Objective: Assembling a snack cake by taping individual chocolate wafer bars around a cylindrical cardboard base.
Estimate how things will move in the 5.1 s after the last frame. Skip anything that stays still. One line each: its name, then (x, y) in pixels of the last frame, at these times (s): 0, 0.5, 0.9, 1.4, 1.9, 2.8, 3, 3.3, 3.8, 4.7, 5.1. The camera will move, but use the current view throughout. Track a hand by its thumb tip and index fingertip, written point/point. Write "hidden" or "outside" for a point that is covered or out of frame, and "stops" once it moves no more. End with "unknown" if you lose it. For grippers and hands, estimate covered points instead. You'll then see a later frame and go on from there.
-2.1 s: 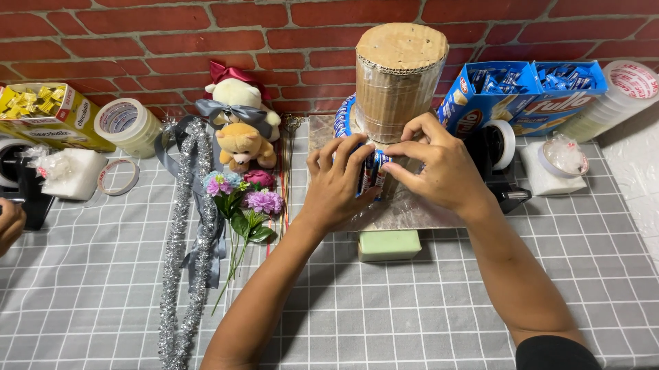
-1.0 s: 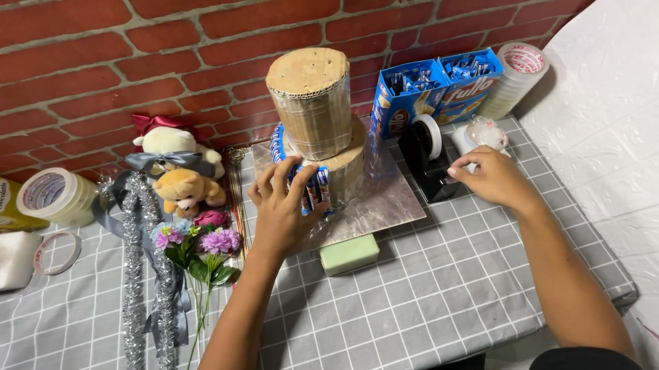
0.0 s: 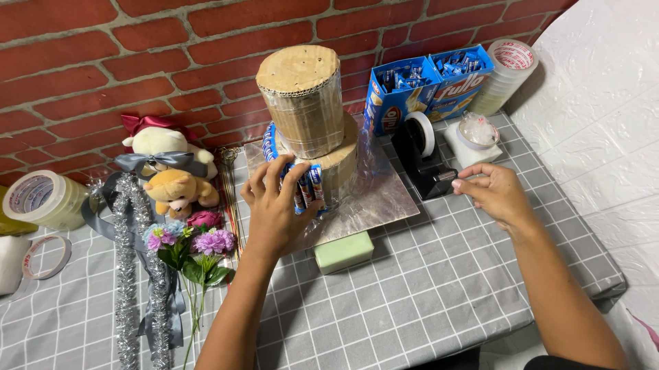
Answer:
piece of clear tape: (449, 179) (446, 184) (409, 186) (310, 163) (308, 168) (308, 165) (304, 164) (304, 164) hidden hidden hidden
piece of clear tape: hidden hidden hidden hidden hidden hidden hidden hidden hidden (442, 166) (451, 183)
left hand: (317, 205)/(308, 164) (318, 205)/(308, 164) (317, 205)/(307, 165) (317, 207)/(307, 164) (315, 205)/(307, 165) (314, 204)/(304, 163) (314, 204)/(292, 167) (311, 205)/(292, 171) (315, 206)/(310, 162) stops
right hand: (456, 186)/(458, 176) (451, 187)/(450, 183) (426, 189)/(413, 176) (317, 170)/(315, 166) (313, 178)/(315, 166) (312, 178)/(315, 164) (313, 184)/(317, 163) (306, 205)/(312, 162) (396, 157)/(396, 137) (446, 168)/(444, 157) (455, 187)/(455, 177)

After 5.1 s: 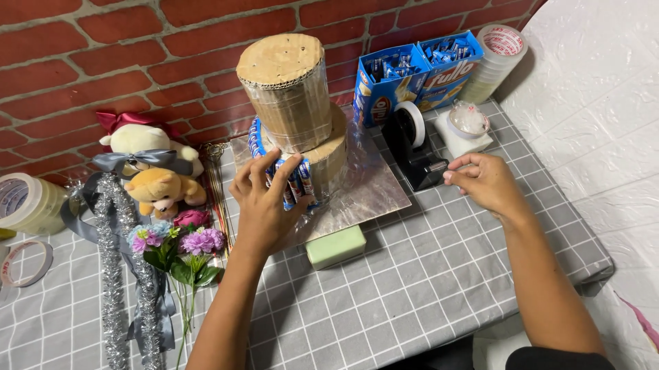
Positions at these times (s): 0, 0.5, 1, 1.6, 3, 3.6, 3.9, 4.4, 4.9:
piece of clear tape: (443, 173) (439, 178) (439, 185) (313, 219) (308, 213) stops
left hand: (307, 201)/(301, 156) (307, 200)/(300, 156) (307, 200)/(300, 157) (309, 200)/(302, 157) (296, 233)/(309, 213) (295, 229)/(305, 215) (296, 233)/(307, 215) (296, 236)/(305, 217) (294, 239)/(303, 216)
right hand: (447, 177)/(447, 167) (443, 180)/(441, 174) (444, 183)/(441, 181) (347, 250)/(319, 217) (330, 231)/(309, 213) (332, 236)/(314, 214) (336, 238)/(321, 213) (321, 211)/(319, 208) (325, 212)/(323, 208)

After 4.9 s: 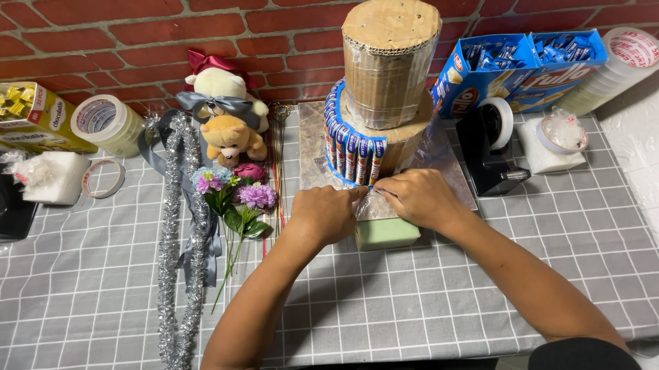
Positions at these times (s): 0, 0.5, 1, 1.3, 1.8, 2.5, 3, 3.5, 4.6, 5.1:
blue wrapped wafer bar: hidden hidden hidden hidden hidden hidden hidden (489, 42) (499, 83) (404, 176)
left hand: (349, 213)/(361, 193) (351, 212)/(360, 200) (353, 211)/(369, 194) (343, 206)/(348, 201) (341, 206)/(344, 202) (330, 165)/(331, 160) (337, 165)/(337, 159) (339, 163)/(339, 157) (354, 163)/(349, 164) (397, 199)/(403, 176)
right hand: (383, 194)/(381, 189) (403, 200)/(400, 199) (400, 206)/(387, 195) (402, 205)/(385, 192) (405, 207)/(388, 194) (490, 57)/(488, 58) (475, 56)/(479, 69) (497, 24)/(488, 28) (534, 53)/(523, 64) (417, 152)/(418, 162)

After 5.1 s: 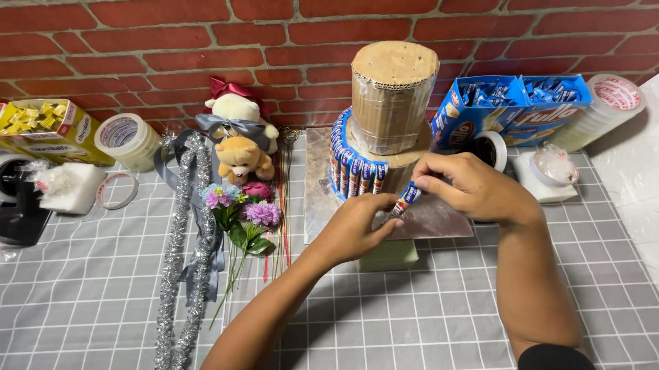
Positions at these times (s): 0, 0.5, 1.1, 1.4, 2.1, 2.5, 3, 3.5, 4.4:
blue wrapped wafer bar: (405, 200) (407, 199) (402, 199) (393, 188) stops
left hand: (397, 222)/(404, 201) (402, 234)/(402, 222) (402, 237)/(394, 224) (351, 186)/(347, 178) (384, 196)/(372, 164) (383, 198)/(372, 163) (381, 201)/(376, 164) (384, 199)/(387, 164) (380, 207)/(385, 167)
right hand: (416, 178)/(417, 188) (409, 187)/(403, 162) (408, 184)/(408, 170) (403, 176)/(406, 164) (397, 175)/(399, 161) (396, 172)/(403, 163) (392, 175)/(394, 166) (407, 183)/(399, 169) (520, 196)/(516, 194)

